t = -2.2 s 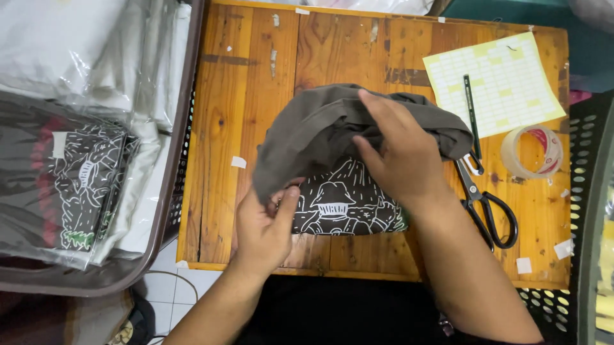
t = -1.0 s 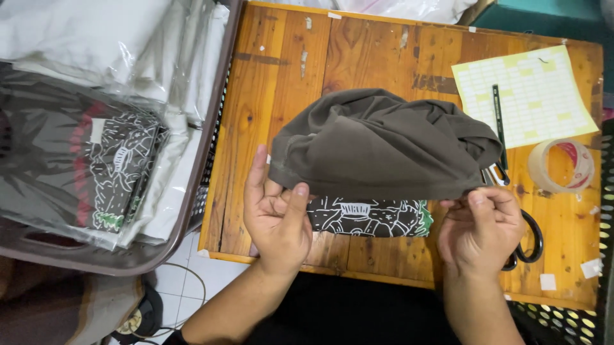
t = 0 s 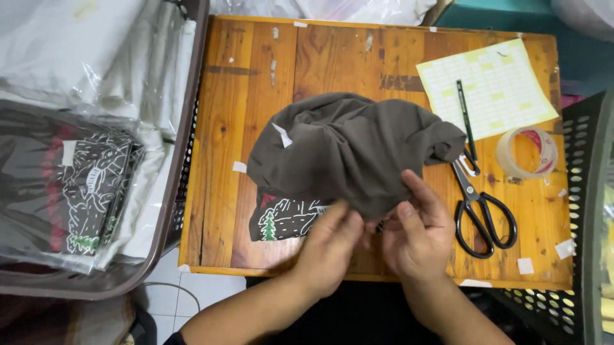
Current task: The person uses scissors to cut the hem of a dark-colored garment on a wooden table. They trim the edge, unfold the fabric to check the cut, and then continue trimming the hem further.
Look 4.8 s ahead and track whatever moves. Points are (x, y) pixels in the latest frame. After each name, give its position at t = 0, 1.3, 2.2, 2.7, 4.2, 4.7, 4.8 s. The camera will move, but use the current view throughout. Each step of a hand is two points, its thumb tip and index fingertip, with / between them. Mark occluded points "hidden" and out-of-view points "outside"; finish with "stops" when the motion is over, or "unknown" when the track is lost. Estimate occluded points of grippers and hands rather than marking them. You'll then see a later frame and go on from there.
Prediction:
dark gray T-shirt: (350, 151) (341, 138) (352, 139) (354, 137) (350, 140) stops
large black-handled scissors: (473, 199) (473, 199) (470, 193) (526, 203) (415, 208) stops
left hand: (361, 216)/(370, 224) (317, 157)/(324, 145) (338, 174)/(310, 133) (342, 180)/(306, 142) (362, 197)/(321, 145) (363, 203)/(327, 181) (363, 203)/(327, 181)
right hand: (402, 206)/(409, 175) (384, 185)/(371, 179) (466, 224)/(490, 191) (495, 219)/(536, 190) (418, 209)/(426, 180) (408, 205)/(424, 177) (409, 204)/(424, 178)

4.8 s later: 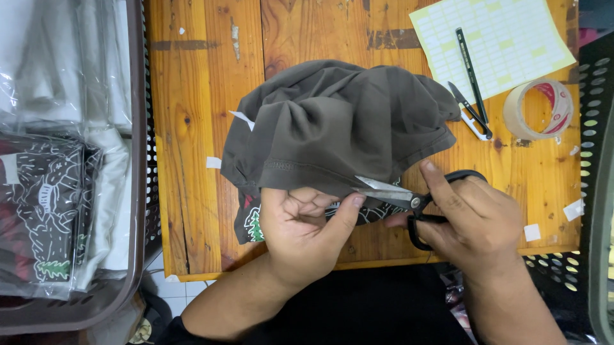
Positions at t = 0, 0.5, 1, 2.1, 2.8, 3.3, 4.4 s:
left hand: (358, 203)/(314, 180) (360, 203)/(313, 194) (360, 201)/(317, 188) (353, 196)/(313, 183) (354, 195)/(308, 153) (347, 190)/(306, 152) (350, 193)/(310, 146)
right hand: (410, 192)/(427, 165) (414, 189)/(429, 163) (411, 189)/(424, 164) (413, 194)/(425, 164) (429, 187)/(428, 163) (430, 186)/(427, 162) (401, 196)/(423, 158)

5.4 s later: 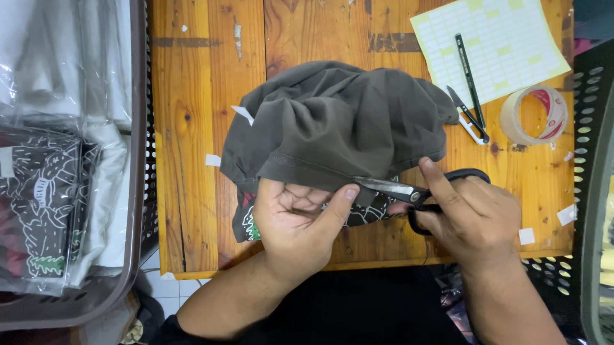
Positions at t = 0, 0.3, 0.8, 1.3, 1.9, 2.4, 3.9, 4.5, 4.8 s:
left hand: (350, 191)/(311, 148) (358, 194)/(330, 172) (356, 193)/(324, 163) (354, 193)/(320, 148) (355, 194)/(318, 154) (352, 192)/(320, 160) (360, 194)/(336, 183) (360, 192)/(334, 186) (348, 192)/(328, 182)
right hand: (417, 192)/(428, 160) (422, 186)/(429, 161) (405, 190)/(427, 159) (412, 187)/(428, 159) (412, 189)/(428, 161) (430, 185)/(432, 161) (435, 181)/(430, 160) stops

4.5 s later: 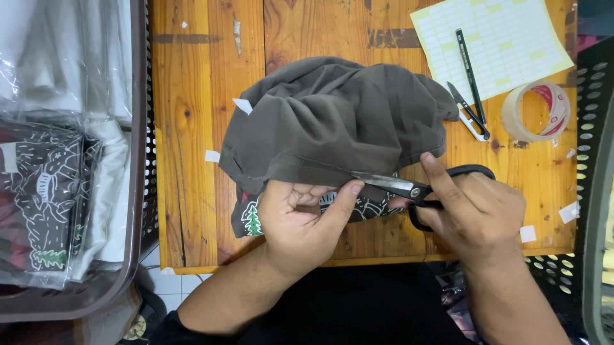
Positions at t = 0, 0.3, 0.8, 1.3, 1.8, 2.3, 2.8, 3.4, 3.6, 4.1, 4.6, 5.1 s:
left hand: (356, 186)/(330, 180) (345, 186)/(324, 176) (348, 188)/(320, 198) (349, 185)/(320, 196) (344, 186)/(326, 174) (347, 187)/(322, 200) (349, 185)/(318, 202) (345, 185)/(322, 198) (346, 185)/(311, 211) (346, 186)/(311, 212) (350, 185)/(311, 216) (351, 185)/(335, 190)
right hand: (440, 176)/(429, 156) (436, 175)/(431, 156) (441, 178)/(432, 154) (428, 175)/(430, 155) (432, 178)/(431, 155) (441, 174)/(429, 153) (422, 178)/(432, 155) (439, 174)/(434, 154) (433, 173)/(431, 153) (416, 184)/(429, 155) (436, 173)/(432, 154) (445, 174)/(433, 155)

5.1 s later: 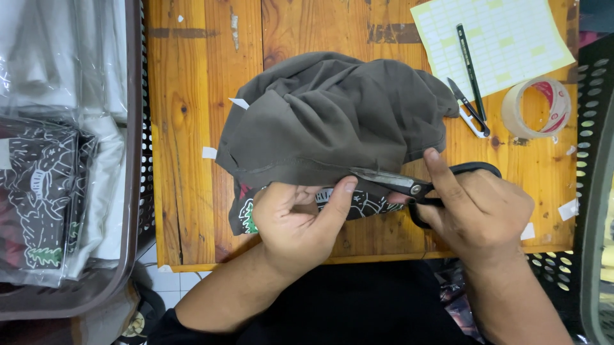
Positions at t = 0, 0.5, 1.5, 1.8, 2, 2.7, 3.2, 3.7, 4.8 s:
left hand: (350, 182)/(334, 187) (341, 182)/(301, 213) (345, 183)/(304, 215) (343, 183)/(294, 212) (332, 176)/(324, 179) (337, 178)/(325, 188) (336, 178)/(316, 202) (337, 179)/(320, 193) (341, 185)/(310, 212)
right hand: (445, 171)/(433, 152) (442, 175)/(434, 150) (414, 176)/(432, 151) (408, 184)/(434, 152) (406, 184)/(432, 150) (433, 171)/(427, 150) (425, 170)/(429, 149) (412, 182)/(432, 151) (424, 174)/(427, 151)

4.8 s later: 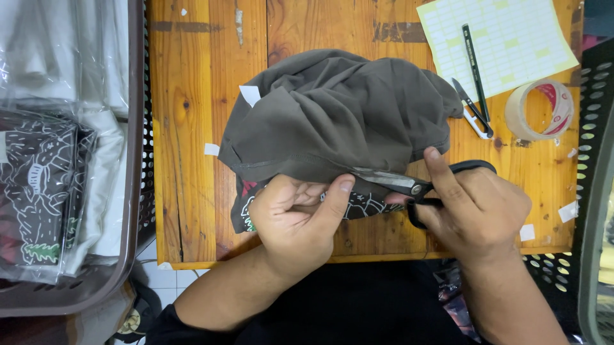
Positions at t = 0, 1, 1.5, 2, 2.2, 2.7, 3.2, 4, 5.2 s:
left hand: (347, 184)/(316, 211) (348, 183)/(324, 206) (343, 176)/(332, 181) (345, 176)/(335, 182) (343, 177)/(333, 189) (341, 177)/(330, 178) (340, 179)/(325, 194) (348, 179)/(333, 192) (347, 178)/(326, 177)
right hand: (428, 174)/(433, 151) (412, 185)/(436, 153) (432, 174)/(437, 151) (421, 169)/(435, 149) (429, 170)/(435, 151) (419, 184)/(436, 153) (403, 191)/(431, 151) (422, 180)/(434, 152) (402, 190)/(433, 151)

